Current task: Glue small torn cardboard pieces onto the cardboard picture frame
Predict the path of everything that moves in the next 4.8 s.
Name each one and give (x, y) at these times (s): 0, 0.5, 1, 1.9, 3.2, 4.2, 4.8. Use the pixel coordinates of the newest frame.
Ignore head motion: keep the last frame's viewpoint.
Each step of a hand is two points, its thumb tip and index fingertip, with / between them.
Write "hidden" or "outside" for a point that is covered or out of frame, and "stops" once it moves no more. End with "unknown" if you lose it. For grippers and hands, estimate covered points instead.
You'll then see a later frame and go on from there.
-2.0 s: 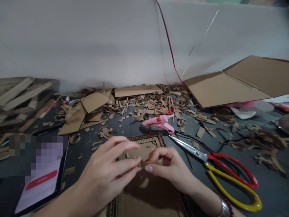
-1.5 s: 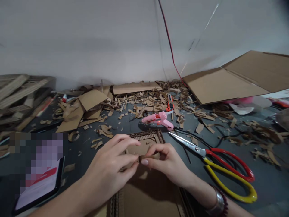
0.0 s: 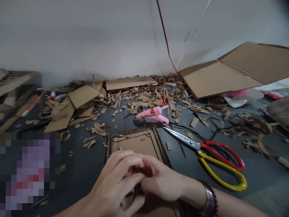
small rolled cardboard strip: (139, 167) (140, 173) (136, 165) (136, 159) (136, 163) (130, 169) (129, 167)
left hand: (142, 179)/(150, 181) (135, 168)/(142, 170) (130, 163)/(137, 161) (133, 158)/(134, 156) (135, 164)/(136, 165) (128, 173)/(132, 168) (125, 170)/(129, 164)
right hand: (145, 189)/(133, 185) (145, 179)/(134, 167) (136, 166)/(138, 169) (134, 160)/(144, 163) (134, 163)/(139, 168) (128, 170)/(133, 177) (132, 165)/(132, 167)

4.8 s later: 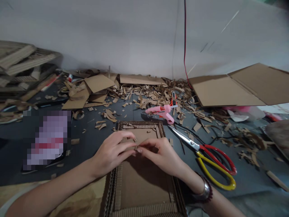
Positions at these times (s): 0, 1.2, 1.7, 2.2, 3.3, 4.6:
small rolled cardboard strip: (136, 148) (135, 143) (136, 143) (135, 141) (127, 143) (134, 140)
pink hot glue gun: (161, 111) (158, 125) (157, 126) (156, 126) (160, 111) (160, 111)
left hand: (134, 149)/(137, 145) (132, 142)/(133, 140) (133, 142)/(133, 141) (132, 141)/(133, 140) (129, 138)/(130, 135) (131, 141)/(133, 138)
right hand: (140, 147)/(138, 150) (160, 129)/(161, 125) (162, 129)/(159, 124) (160, 129)/(160, 127) (177, 121)/(173, 121) (133, 141)/(131, 146)

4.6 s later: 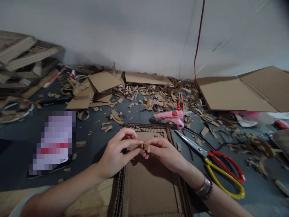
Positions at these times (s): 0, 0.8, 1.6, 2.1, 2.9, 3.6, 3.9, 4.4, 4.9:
small rolled cardboard strip: (144, 146) (143, 148) (141, 153) (143, 150) (143, 147) stops
left hand: (141, 147)/(144, 144) (139, 150)/(144, 147) (144, 155)/(145, 146) (142, 151)/(146, 146) (141, 147)/(144, 146) stops

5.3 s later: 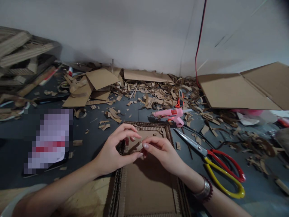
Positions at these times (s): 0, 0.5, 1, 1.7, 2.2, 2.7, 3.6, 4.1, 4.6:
left hand: (140, 153)/(141, 140) (139, 149)/(140, 143) (138, 145)/(139, 145) (138, 148)/(141, 143) (137, 148)/(140, 144) (136, 147)/(142, 144) (136, 146)/(142, 143) (136, 146)/(141, 144) (138, 144)/(140, 140)
right hand: (142, 144)/(141, 151) (142, 146)/(141, 149) (141, 147)/(139, 152) (142, 145)/(140, 152) (140, 147)/(137, 157) (138, 151)/(138, 158) (139, 148)/(139, 155) (139, 147)/(139, 156) (196, 151)/(186, 145)

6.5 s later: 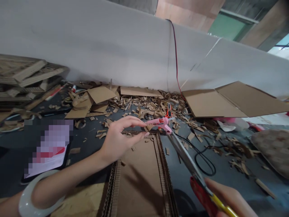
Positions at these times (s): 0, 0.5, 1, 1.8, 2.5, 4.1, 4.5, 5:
small rolled cardboard strip: (148, 128) (151, 141) (151, 148) (150, 159) (150, 156) (150, 135) (151, 137) (151, 137)
scissors with red and yellow handles: hidden hidden (185, 178) (186, 182) (183, 182) (173, 173) stops
left hand: (147, 132)/(146, 127) (150, 141)/(152, 137) (151, 148)/(155, 142) (150, 158)/(153, 160) (149, 154)/(152, 157) (149, 136)/(150, 137) (149, 138)/(149, 139) (149, 138)/(148, 140)

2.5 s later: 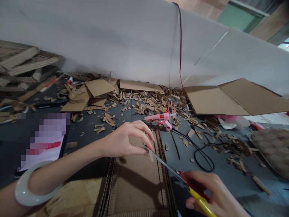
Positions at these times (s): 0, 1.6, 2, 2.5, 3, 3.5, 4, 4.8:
small rolled cardboard strip: (149, 152) (150, 130) (151, 133) (151, 133) (137, 131) (124, 139) (123, 144) (129, 142)
scissors with red and yellow handles: (183, 180) (173, 171) (174, 170) (173, 172) (202, 164) (203, 157) (202, 151) (200, 149)
left hand: (148, 151)/(152, 154) (149, 132)/(150, 133) (149, 134)/(149, 136) (149, 134)/(148, 136) (136, 131)/(138, 131) (120, 142)/(126, 139) (123, 145)/(127, 141) (129, 140)/(131, 141)
right hand: (181, 200)/(186, 192) (190, 212)/(168, 187) (191, 213)/(165, 189) (188, 215)/(171, 196) (198, 178)/(205, 179) (209, 169)/(213, 165) (208, 163)/(210, 158) (192, 156)/(190, 149)

